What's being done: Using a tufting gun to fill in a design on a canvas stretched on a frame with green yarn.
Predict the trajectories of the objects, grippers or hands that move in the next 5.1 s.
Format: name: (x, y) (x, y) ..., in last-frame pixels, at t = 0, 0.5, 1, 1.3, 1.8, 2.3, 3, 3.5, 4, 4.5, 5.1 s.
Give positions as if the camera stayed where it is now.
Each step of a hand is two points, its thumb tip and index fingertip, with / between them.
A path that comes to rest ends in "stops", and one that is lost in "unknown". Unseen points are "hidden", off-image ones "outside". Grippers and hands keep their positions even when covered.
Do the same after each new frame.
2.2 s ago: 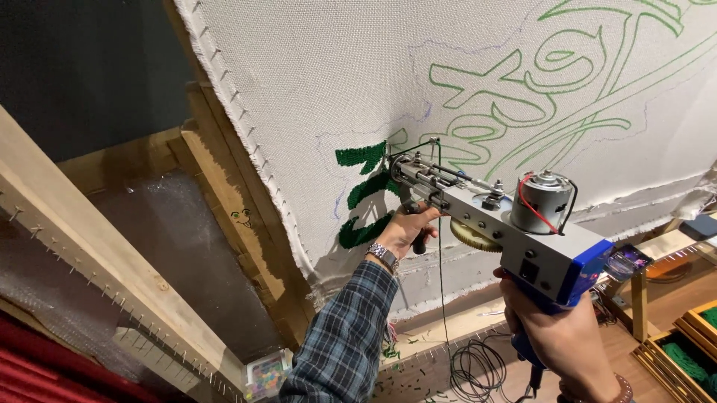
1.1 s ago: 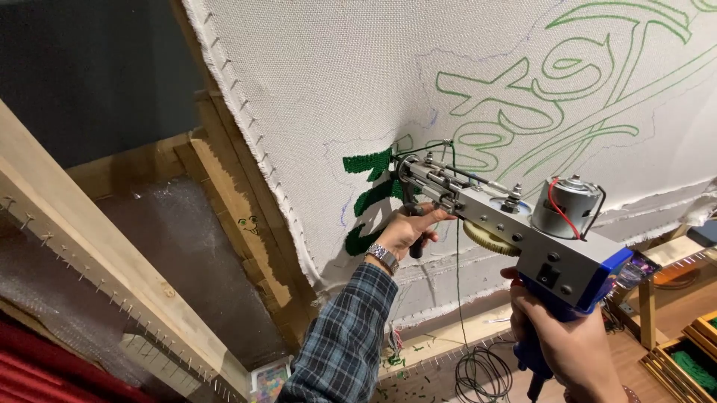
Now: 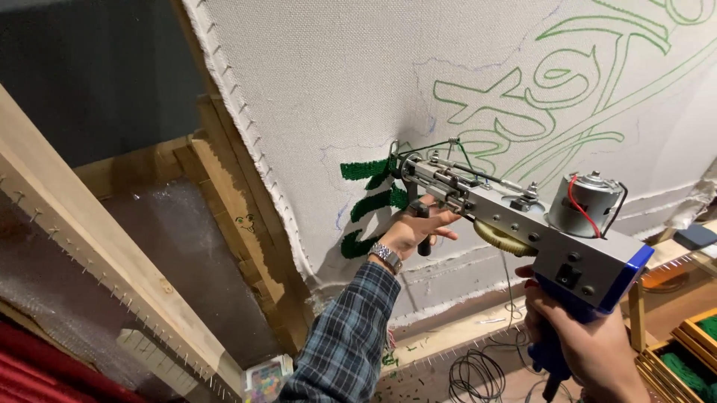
silver and blue tufting gun: (542, 237) (612, 262) (600, 281) (583, 278) (569, 266) (521, 249) (515, 241) (521, 230) (560, 245) (639, 280) (602, 292)
left hand: (454, 214)/(458, 216) (498, 236)/(505, 237) (495, 259)/(500, 261) (488, 264)/(493, 262) (483, 256)/(485, 254) (455, 230)/(447, 233) (447, 215)/(442, 219) (447, 206)/(447, 204) (474, 229)/(443, 224) (517, 250)/(519, 253) (508, 267)/(506, 269)
right hand: (532, 292)/(522, 272) (604, 329)/(583, 302) (595, 348)/(573, 317) (581, 345)/(564, 318) (564, 328)/(550, 308) (519, 312)/(514, 287) (507, 301)/(503, 283) (512, 290)/(506, 277) (554, 305)/(539, 283) (638, 355)/(604, 319) (602, 359)/(587, 336)

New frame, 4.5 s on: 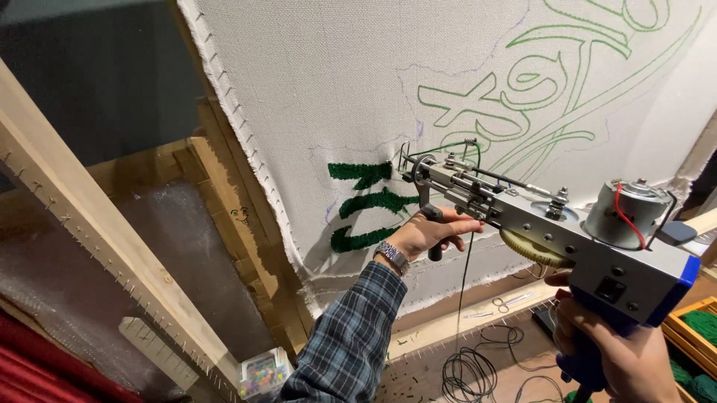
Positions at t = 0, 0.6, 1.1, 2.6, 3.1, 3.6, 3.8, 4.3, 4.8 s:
silver and blue tufting gun: (574, 245) (548, 259) (526, 247) (474, 220) (479, 212) (538, 232) (554, 244) (588, 249) (561, 292)
left hand: (478, 226)/(481, 231) (473, 243)/(473, 247) (461, 236)/(454, 238) (418, 200)/(411, 203) (421, 196)/(415, 198) (456, 221)/(458, 223) (465, 222)/(438, 223) (481, 224)/(487, 229) (466, 267)/(471, 261)
right hand: (568, 304)/(546, 279) (544, 313)/(535, 298) (522, 298)/(516, 279) (466, 263)/(463, 258) (470, 256)/(467, 252) (531, 283)/(520, 269) (548, 292)/(535, 277) (578, 307)/(560, 281) (557, 341)/(559, 327)

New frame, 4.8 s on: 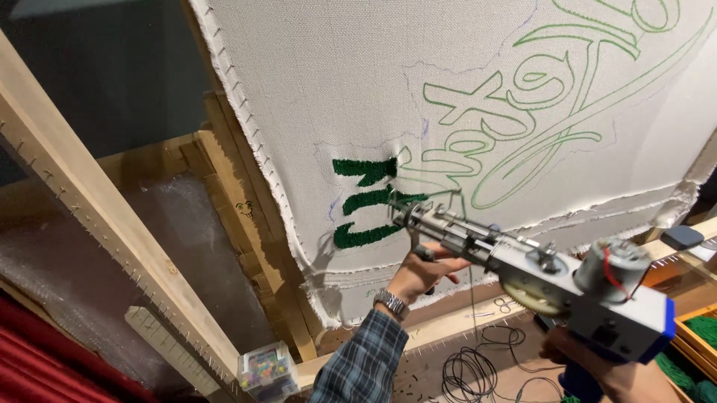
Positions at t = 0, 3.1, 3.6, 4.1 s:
left hand: (466, 261)/(471, 255) (418, 208)/(409, 164) (397, 178)/(391, 170) (396, 192)/(392, 189)

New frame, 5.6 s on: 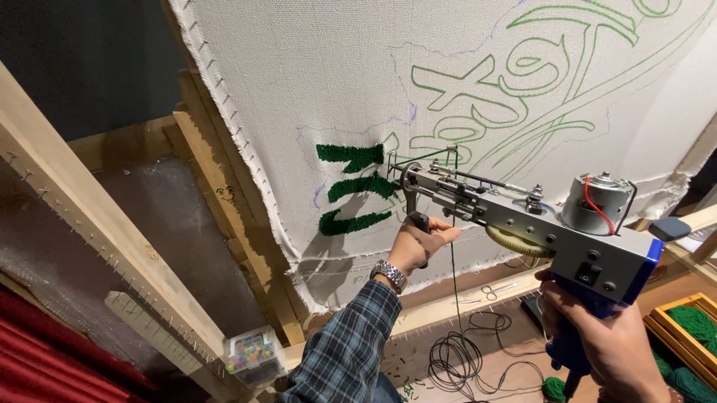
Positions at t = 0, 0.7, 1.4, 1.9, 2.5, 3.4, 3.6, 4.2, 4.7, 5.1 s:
silver and blue tufting gun: (556, 238) (537, 230) (482, 218) (482, 214) (477, 202) (474, 195) (474, 194) (480, 191) (538, 205) (581, 216)
left hand: (461, 229)/(456, 231) (456, 222)/(450, 229) (428, 203)/(411, 213) (427, 200)/(413, 212) (425, 190)/(418, 192) (422, 186)/(412, 191) (421, 184)/(415, 190) (425, 180)/(416, 184) (450, 201)/(456, 200) (471, 209)/(476, 208)
right hand: (549, 289)/(540, 281) (526, 278)/(521, 272) (474, 269)/(472, 259) (475, 264)/(471, 252) (471, 251)/(464, 238) (465, 241)/(458, 229) (465, 241)/(458, 238) (471, 236)/(464, 226) (527, 258)/(519, 238) (566, 272)/(547, 253)

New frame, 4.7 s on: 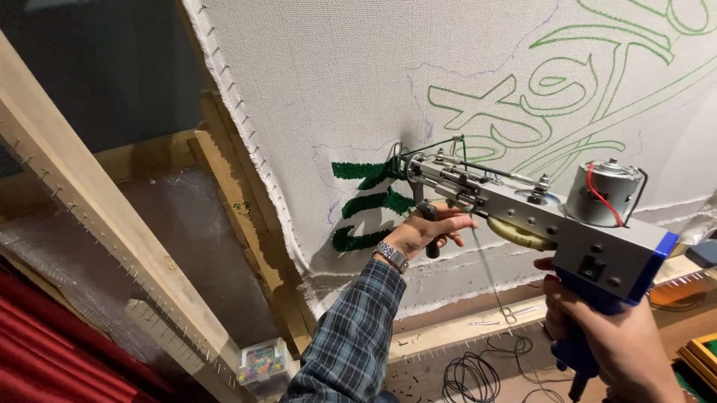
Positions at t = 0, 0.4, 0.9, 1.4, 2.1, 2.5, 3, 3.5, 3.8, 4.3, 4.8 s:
silver and blue tufting gun: (560, 232) (607, 246) (587, 263) (562, 261) (514, 238) (492, 227) (495, 222) (497, 217) (495, 216) (498, 210) (543, 230)
left hand: (467, 222)/(473, 221) (488, 233)/(494, 231) (489, 245)/(486, 251) (478, 245)/(476, 249) (455, 224)/(443, 228) (442, 216)/(431, 224) (442, 206)/(429, 215) (442, 203)/(432, 214) (442, 202)/(428, 208) (443, 191)/(435, 199) (465, 212)/(451, 221)
right hand: (547, 289)/(539, 266) (590, 306)/(570, 284) (578, 325)/(561, 300) (553, 317)/(544, 298) (510, 297)/(504, 281) (488, 288)/(482, 272) (487, 272)/(481, 259) (488, 265)/(481, 253) (486, 269)/(481, 261) (488, 260)/(483, 254) (531, 282)/(522, 264)

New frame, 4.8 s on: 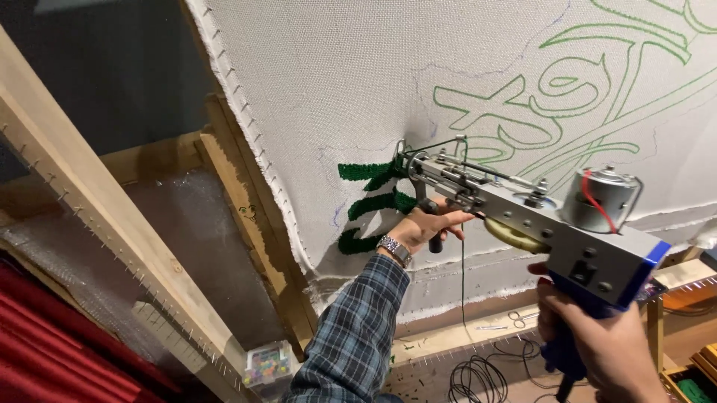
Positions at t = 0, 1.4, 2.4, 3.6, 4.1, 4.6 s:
silver and blue tufting gun: (553, 235) (573, 273) (483, 254) (482, 247) (485, 244) (486, 237)
left hand: (472, 216)/(457, 225) (487, 246)/(484, 257) (426, 226)/(419, 228) (427, 215)/(419, 221) (425, 214)/(415, 213) (428, 209)/(395, 208)
right hand: (542, 289)/(532, 270) (566, 333)/(557, 313) (479, 305)/(479, 284) (472, 294)/(469, 278) (471, 289)/(465, 280) (471, 288)/(469, 279)

